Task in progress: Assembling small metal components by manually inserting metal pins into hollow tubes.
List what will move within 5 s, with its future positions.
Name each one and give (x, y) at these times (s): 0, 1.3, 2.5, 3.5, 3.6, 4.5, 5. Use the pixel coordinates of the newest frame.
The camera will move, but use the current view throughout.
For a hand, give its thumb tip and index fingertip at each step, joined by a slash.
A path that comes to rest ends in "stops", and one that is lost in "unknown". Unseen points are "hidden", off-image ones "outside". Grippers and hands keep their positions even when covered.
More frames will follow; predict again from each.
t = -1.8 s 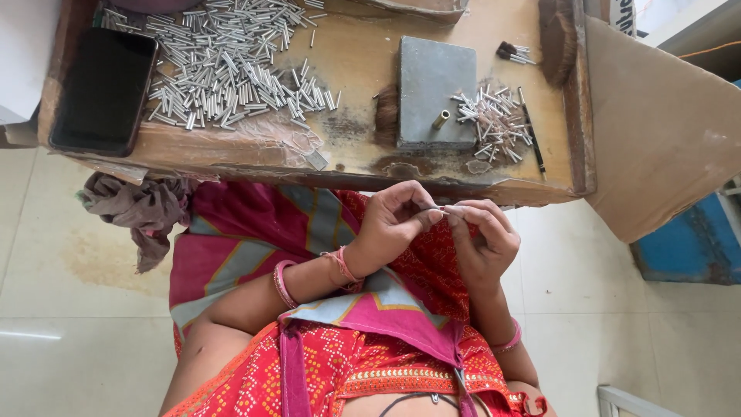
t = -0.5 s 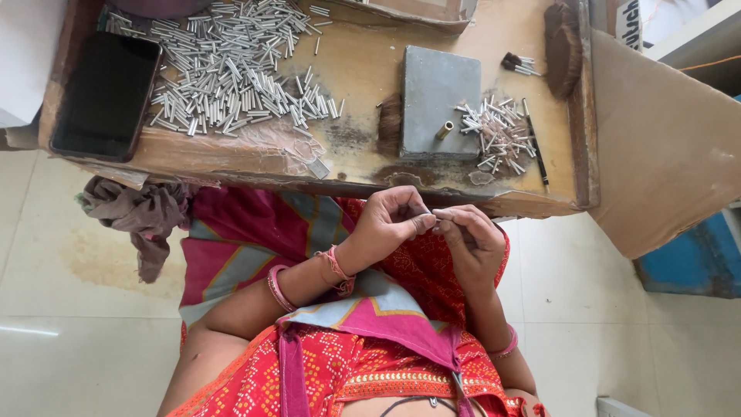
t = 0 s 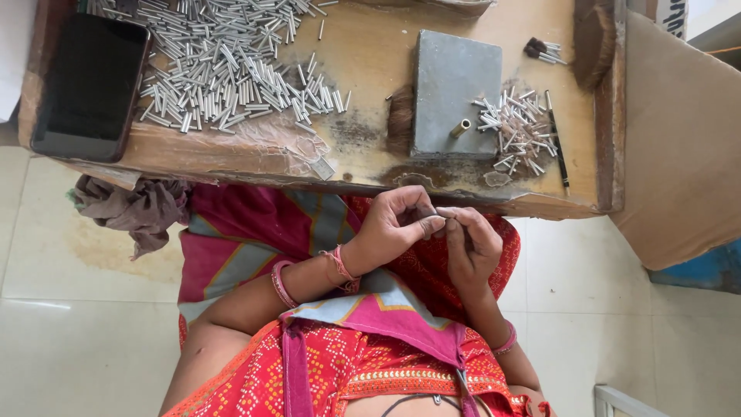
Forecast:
small silver metal tube: (441, 214) (445, 221) (444, 218) (447, 212) (447, 209) (446, 233) (440, 213)
left hand: (441, 222)/(427, 222) (445, 228)/(434, 227) (445, 227)/(432, 227) (446, 221)/(435, 222) (444, 217)/(438, 222) (444, 237)/(430, 239) (437, 217)/(422, 222)
right hand: (452, 217)/(444, 210) (455, 223)/(453, 217) (452, 217)/(449, 211) (454, 215)/(455, 211) (452, 213)/(452, 207) (455, 237)/(457, 229) (440, 225)/(445, 206)

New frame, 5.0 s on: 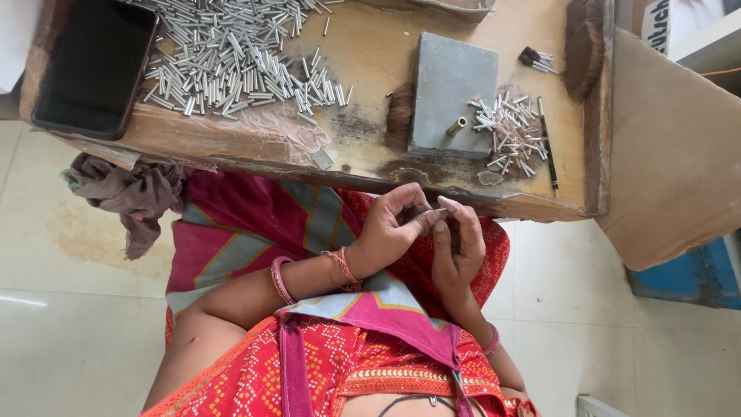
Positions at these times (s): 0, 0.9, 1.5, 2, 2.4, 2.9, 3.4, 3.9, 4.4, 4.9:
small silver metal tube: (441, 211) (441, 199) (452, 203) (456, 208) (456, 206) (455, 208) (440, 199) (540, 131) hidden hidden
left hand: (438, 215)/(424, 219) (438, 201)/(429, 205) (449, 207)/(437, 207) (453, 211)/(439, 212) (456, 210)/(444, 210) (450, 212)/(440, 212) (438, 205)/(429, 208) (393, 142)/(382, 145) (400, 137)/(395, 76) (389, 78)/(393, 58)
right hand: (440, 223)/(447, 204) (443, 212)/(448, 195) (451, 208)/(453, 193) (453, 213)/(453, 199) (453, 211)/(453, 199) (456, 214)/(461, 201) (443, 210)/(448, 196) (549, 133)/(545, 132) (448, 121)/(449, 121) (529, 102)/(535, 97)

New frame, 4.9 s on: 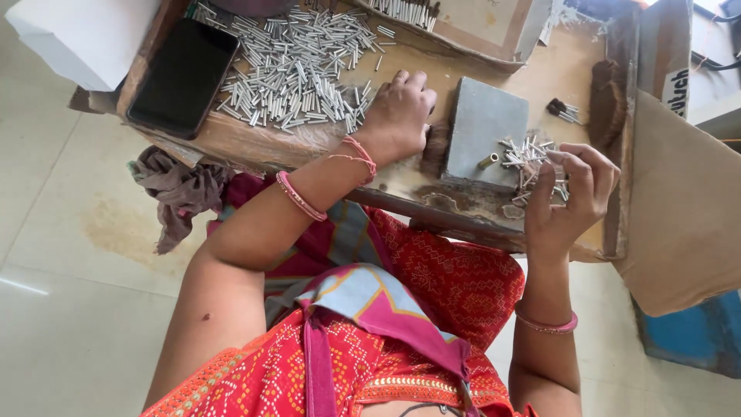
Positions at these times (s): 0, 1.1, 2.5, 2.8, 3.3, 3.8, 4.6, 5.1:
small silver metal tube: hidden (409, 85) (409, 85) (409, 85) (409, 85) (436, 124) (499, 215) (485, 239)
small tuft of brown bristles: hidden hidden (467, 176) (480, 193) (474, 194) (483, 191) hidden hidden
left hand: (417, 125)/(422, 109) (446, 123)/(440, 113) (456, 196)/(473, 161) (474, 190)/(471, 187) (469, 162)/(464, 158) (408, 106)/(413, 102) (485, 222)/(504, 211) (481, 252)/(498, 244)
right hand: (547, 159)/(553, 156) (482, 153)/(483, 144) (474, 181)/(470, 178) (481, 201)/(472, 196) (482, 199)/(486, 193) (483, 193)/(490, 191) (494, 213)/(490, 211) (490, 253)/(490, 239)

